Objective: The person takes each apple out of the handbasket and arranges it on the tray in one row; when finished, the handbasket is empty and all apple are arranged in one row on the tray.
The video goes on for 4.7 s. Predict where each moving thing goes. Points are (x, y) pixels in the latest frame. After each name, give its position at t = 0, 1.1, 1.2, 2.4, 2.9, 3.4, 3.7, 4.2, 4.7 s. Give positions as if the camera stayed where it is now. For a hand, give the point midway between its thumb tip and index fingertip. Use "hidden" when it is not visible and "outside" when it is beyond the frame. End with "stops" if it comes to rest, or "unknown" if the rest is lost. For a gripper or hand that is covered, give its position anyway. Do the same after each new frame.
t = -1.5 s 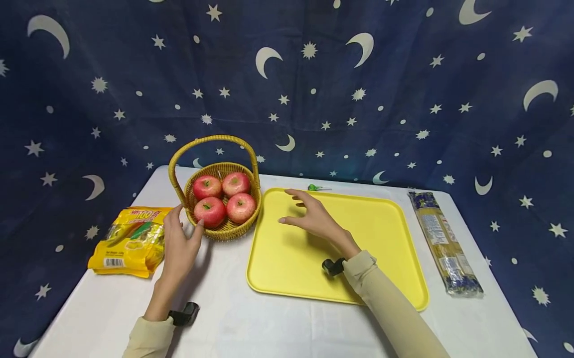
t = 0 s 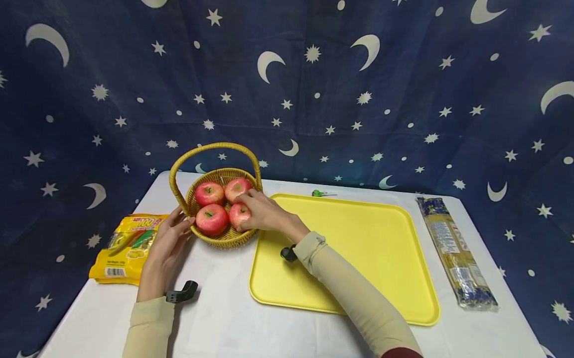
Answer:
red apple: (240, 216) (249, 209) (254, 210) (284, 226) (282, 228) stops
right hand: (237, 214) (247, 209) (251, 209) (282, 224) (280, 226) (268, 217) (250, 214) (226, 213) (214, 216)

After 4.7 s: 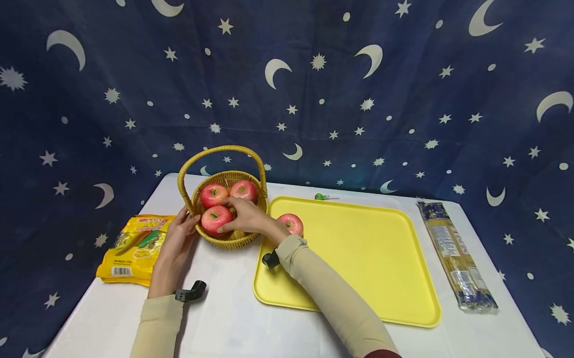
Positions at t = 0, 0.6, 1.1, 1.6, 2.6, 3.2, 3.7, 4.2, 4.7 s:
red apple: (216, 221) (217, 221) (229, 218) (242, 216) (315, 216) (327, 228) (324, 232) stops
right hand: (219, 217) (216, 219) (227, 216) (242, 213) (315, 215) (328, 227) (327, 230) (325, 231) (320, 216)

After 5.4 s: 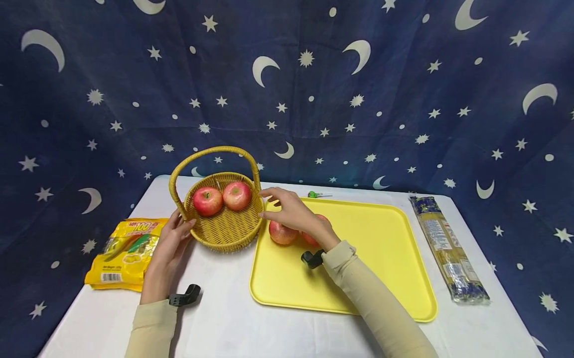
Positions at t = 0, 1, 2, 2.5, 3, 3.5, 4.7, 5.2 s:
red apple: (237, 195) (234, 196) (232, 209) (229, 213) (229, 212) (254, 208) (347, 216) (350, 226)
right hand: (260, 205) (229, 198) (229, 210) (228, 212) (226, 213) (253, 208) (350, 214) (356, 223)

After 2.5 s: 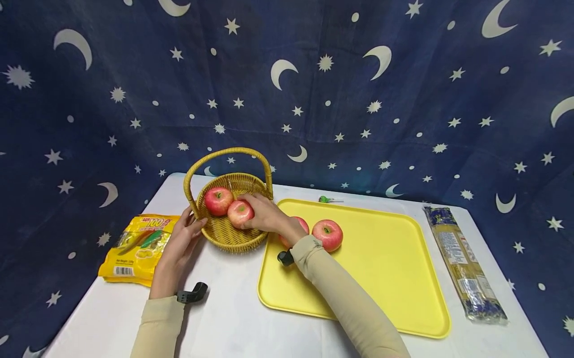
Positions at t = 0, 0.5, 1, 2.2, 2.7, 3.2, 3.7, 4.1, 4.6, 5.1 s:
red apple: (240, 214) (241, 213) (267, 210) (361, 223) (363, 233) (360, 238) stops
right hand: (239, 213) (238, 214) (266, 210) (364, 221) (369, 230) (364, 236) (362, 240) (362, 227) (321, 211) (275, 205)

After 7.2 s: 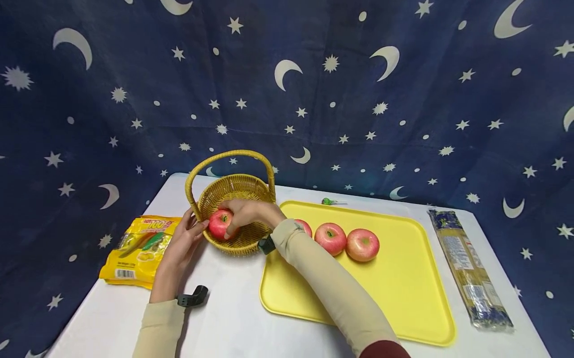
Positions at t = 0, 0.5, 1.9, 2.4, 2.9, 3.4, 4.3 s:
red apple: (222, 224) (223, 228) (256, 222) (288, 221) (326, 218) (357, 226) (403, 242)
right hand: (222, 223) (226, 231) (254, 220) (288, 220) (328, 218) (360, 224) (412, 239)

